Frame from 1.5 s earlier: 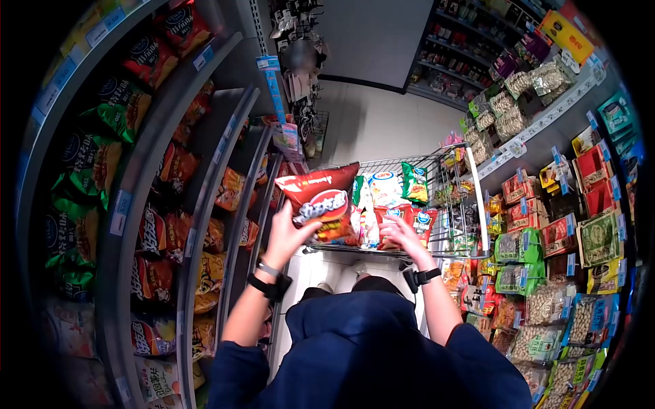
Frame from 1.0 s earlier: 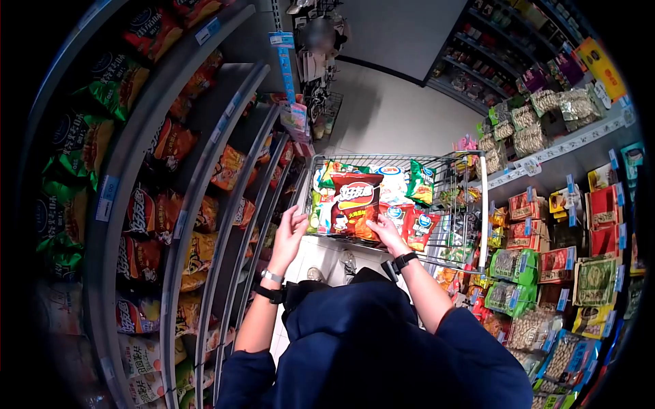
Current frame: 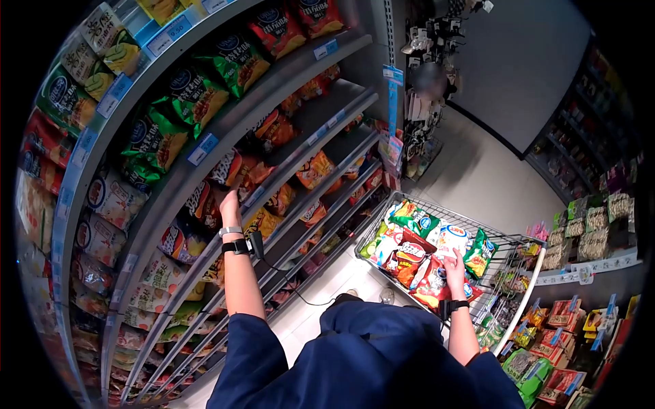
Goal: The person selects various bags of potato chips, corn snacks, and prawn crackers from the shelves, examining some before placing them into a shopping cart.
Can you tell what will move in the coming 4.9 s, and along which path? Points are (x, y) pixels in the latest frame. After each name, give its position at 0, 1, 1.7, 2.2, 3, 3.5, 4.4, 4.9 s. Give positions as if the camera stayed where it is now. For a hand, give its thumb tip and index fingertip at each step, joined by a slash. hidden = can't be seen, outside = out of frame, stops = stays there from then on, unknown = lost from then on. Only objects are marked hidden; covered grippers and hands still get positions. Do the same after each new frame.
dark red chip bag: (238, 172) (434, 220) (445, 242) stops
dark red chip bag: (205, 202) (205, 202) (205, 202) (212, 205) (404, 224) (493, 244) (478, 273) (478, 273)
wire shopping cart: (446, 264) (446, 264) (446, 264) (446, 264) (446, 264) (446, 264) (445, 268) (434, 279)
left hand: (234, 178)/(228, 181) (373, 243)/(370, 226) (229, 236)/(224, 229) (205, 204)/(192, 199) (401, 250)/(399, 224) (382, 228)/(381, 212) (351, 245)/(355, 237) (273, 262)/(275, 254)
right hand: (445, 256)/(453, 245) (444, 247)/(447, 243) (455, 265)/(457, 262) (440, 248)/(443, 241) (420, 252)/(420, 238) (503, 262)/(497, 255) (492, 308)/(492, 316) (471, 329)/(471, 335)

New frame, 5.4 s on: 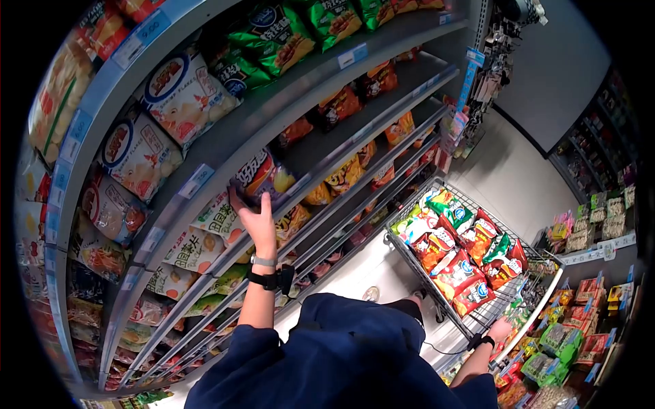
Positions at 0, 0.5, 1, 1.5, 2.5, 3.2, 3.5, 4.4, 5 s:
purple chip bag: (262, 175) (267, 170) (276, 178) (391, 231) (386, 248) (391, 252) (387, 257) stops
white potato chip bag: (222, 217) (222, 217) (222, 217) (222, 217) (222, 217) (222, 217) (222, 217) (359, 223) (443, 225)
wire shopping cart: (473, 261) (460, 274) (453, 285) stops
left hand: (265, 191)/(233, 183) (271, 172)/(232, 170) (273, 179)/(248, 170) (388, 245)/(381, 221) (379, 250)/(378, 235) (384, 247)/(384, 223) (294, 239)/(285, 224) (354, 238)/(348, 211) (430, 245)/(434, 223)
right hand: (505, 312)/(506, 319) (493, 325)/(496, 326) (485, 302)/(499, 296) (416, 282)/(426, 255) (482, 336)/(487, 329) (472, 315)/(476, 308) (451, 264)/(450, 257) (421, 262)/(430, 234) (448, 257)/(457, 238)

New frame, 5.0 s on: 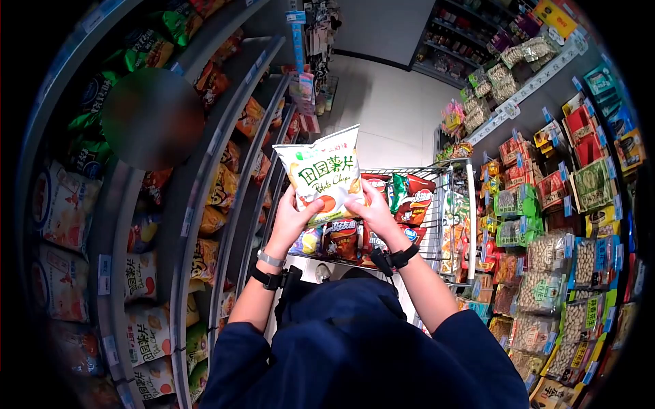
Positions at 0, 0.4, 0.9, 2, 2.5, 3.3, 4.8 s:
white potato chip bag: (322, 176) (344, 183) (341, 190) (336, 190) stops
white potato chip bag: (148, 332) (148, 332) (148, 332) (232, 270) (335, 205) (384, 194) (383, 192)
left hand: (321, 199)/(314, 179) (238, 241)/(226, 225) (214, 329)/(203, 322) (216, 299)/(199, 290) (338, 238)/(324, 206) (280, 259)/(268, 237) (241, 302)/(233, 289)
right hand: (345, 199)/(344, 179) (356, 188)/(352, 191) (345, 192)/(350, 195) (315, 243)/(310, 212) (357, 227)/(359, 207) (392, 198)/(399, 193) (368, 206)/(380, 187)

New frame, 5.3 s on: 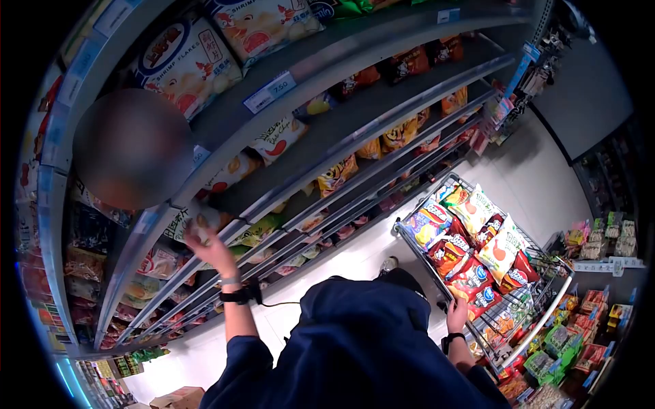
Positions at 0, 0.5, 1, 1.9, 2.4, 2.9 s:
white potato chip bag: (196, 223) (198, 217) (208, 198) (321, 310) (437, 347) (439, 365)
wire shopping cart: (481, 264) (478, 270) (459, 291) (435, 338) stops
left hand: (206, 223)/(192, 220) (178, 223)/(172, 217) (206, 208)/(197, 198) (303, 328)/(311, 303) (355, 339)/(370, 308) (359, 326)/(366, 305)
right hand: (454, 297)/(455, 296) (445, 304)/(450, 298) (421, 333)/(432, 321) (323, 345)/(349, 318) (419, 369)/(440, 357) (442, 365)/(459, 361)

